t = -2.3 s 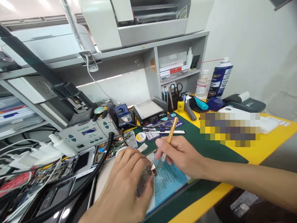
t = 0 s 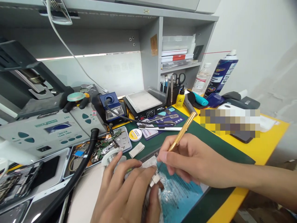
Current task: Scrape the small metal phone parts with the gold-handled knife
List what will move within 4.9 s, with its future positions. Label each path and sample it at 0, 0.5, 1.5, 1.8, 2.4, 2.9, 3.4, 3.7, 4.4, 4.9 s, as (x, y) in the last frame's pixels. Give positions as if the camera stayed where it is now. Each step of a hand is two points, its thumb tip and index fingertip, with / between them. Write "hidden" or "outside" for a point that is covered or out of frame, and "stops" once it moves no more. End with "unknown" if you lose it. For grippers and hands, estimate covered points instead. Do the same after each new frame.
gold-handled knife: (177, 139) (176, 141) (173, 149) (173, 149) (172, 149) (172, 149) (172, 150) (172, 149) (172, 147) (172, 146)
small metal phone part with copper flex cable: (156, 180) (157, 185) (158, 186) (158, 186) (158, 187) (158, 188) (158, 188) (158, 188) (158, 187) (157, 185)
left hand: (150, 184)/(156, 171) (146, 185)/(154, 182) (145, 186)/(153, 189) (146, 186)/(153, 187) (146, 187)/(153, 188) (147, 186)/(154, 188) (146, 187)/(153, 188) (146, 187)/(154, 188) (147, 187)/(156, 186) (153, 188)/(154, 172)
right hand: (155, 162)/(165, 163) (157, 165)/(166, 166) (155, 180)/(164, 175) (154, 180)/(162, 176) (154, 182)/(161, 177) (153, 181)/(161, 176) (154, 182)/(161, 177) (153, 182)/(162, 178) (153, 178)/(159, 175) (152, 175)/(158, 175)

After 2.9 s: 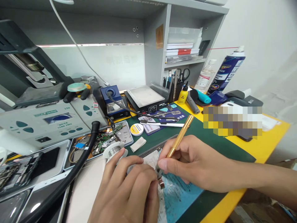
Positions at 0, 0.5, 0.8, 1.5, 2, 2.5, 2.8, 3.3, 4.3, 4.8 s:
left hand: (149, 179)/(156, 181) (148, 180)/(156, 181) (148, 180)/(157, 181) (149, 180)/(159, 179) (156, 181)/(157, 166) (148, 180)/(156, 163) (149, 178)/(157, 161) (148, 179)/(157, 163) (149, 179)/(156, 162) (150, 177)/(157, 161)
right hand: (156, 175)/(165, 170) (158, 175)/(165, 171) (157, 175)/(165, 172) (157, 171)/(162, 168) (156, 168)/(161, 169) (155, 167)/(161, 169) (155, 168)/(159, 169) (154, 168)/(159, 169) (155, 166)/(163, 168) (154, 165)/(162, 168)

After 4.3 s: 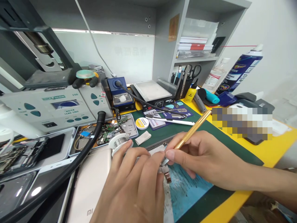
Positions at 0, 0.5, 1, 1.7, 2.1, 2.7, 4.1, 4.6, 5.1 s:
gold-handled knife: (187, 136) (187, 135) (187, 140) (188, 137) (187, 140) (187, 138) (187, 137) (188, 135) (194, 132)
left hand: (156, 172)/(165, 155) (157, 170)/(165, 154) (155, 172)/(164, 156) (153, 171)/(164, 158) (155, 171)/(165, 159) (155, 170)/(165, 156) (156, 170)/(165, 159) (157, 174)/(167, 159) (155, 175)/(167, 165)
right hand: (163, 160)/(171, 163) (164, 158)/(170, 162) (165, 168)/(171, 166) (166, 167)/(173, 165) (166, 166)/(171, 166) (165, 166)/(171, 165) (166, 167)/(172, 166) (169, 156)/(177, 161) (172, 156)/(179, 158)

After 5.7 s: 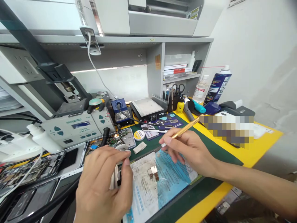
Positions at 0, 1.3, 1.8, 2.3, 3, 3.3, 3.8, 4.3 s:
gold-handled knife: (180, 133) (189, 120) (192, 118) (189, 127) (184, 138) (185, 138) (188, 137) (184, 137)
small folded white wipe: (140, 147) (141, 145) (144, 143) (153, 154) (159, 168) (160, 169) (157, 166) (160, 169)
left hand: (127, 161)/(131, 157) (143, 144)/(138, 138) (146, 140)/(141, 135) (161, 154)/(152, 158) (163, 167)/(161, 168) (165, 168)/(163, 169) (163, 165)/(160, 165) (165, 169)/(164, 167)
right hand: (163, 138)/(161, 145) (174, 125)/(175, 132) (176, 125)/(178, 131) (176, 138)/(172, 139) (168, 155)/(169, 154) (168, 154)/(169, 154) (167, 157)/(172, 155) (165, 155)/(175, 153)

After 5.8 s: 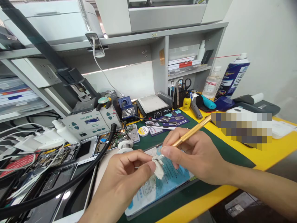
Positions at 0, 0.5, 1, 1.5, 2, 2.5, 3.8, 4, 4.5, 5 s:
gold-handled knife: (185, 137) (187, 133) (187, 142) (179, 142) (179, 135) (168, 138) (178, 114) (179, 114) (195, 112) (187, 118)
small folded white wipe: (158, 167) (158, 167) (158, 171) (155, 176) (149, 166) (157, 167) (138, 136) (148, 142) (148, 145) (148, 145)
left hand: (159, 161)/(156, 171) (159, 161)/(156, 166) (159, 165)/(152, 172) (153, 171)/(146, 177) (148, 161)/(144, 165) (159, 161)/(156, 163) (140, 133)/(137, 133) (151, 136)/(146, 134) (142, 132)/(136, 128) (150, 140)/(147, 135)
right hand: (161, 153)/(170, 155) (162, 148)/(173, 149) (161, 158)/(171, 160) (157, 160)/(166, 158) (163, 140)/(169, 150) (163, 147)/(162, 156) (169, 127)/(171, 133) (169, 127)/(171, 133) (190, 99)/(179, 123) (181, 105)/(173, 128)

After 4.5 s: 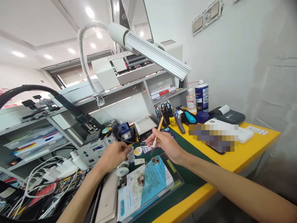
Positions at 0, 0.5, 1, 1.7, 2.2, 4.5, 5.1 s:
gold-handled knife: (157, 134) (155, 139) (157, 136) (157, 135) (158, 135) (155, 138) (150, 146)
small folded white wipe: (139, 162) (139, 162) (140, 159) (142, 159) (144, 155) (144, 159) hidden
left hand: (133, 152)/(130, 149) (142, 158)/(141, 154) (145, 161)/(143, 157) (147, 157)/(146, 156) (146, 154)/(146, 154) (141, 157)/(142, 161) unknown
right hand: (151, 128)/(149, 143) (148, 131)/(148, 146) (150, 129)/(149, 143) (151, 129)/(149, 143) (150, 129)/(149, 144) (149, 131)/(148, 147) (140, 143)/(143, 157)

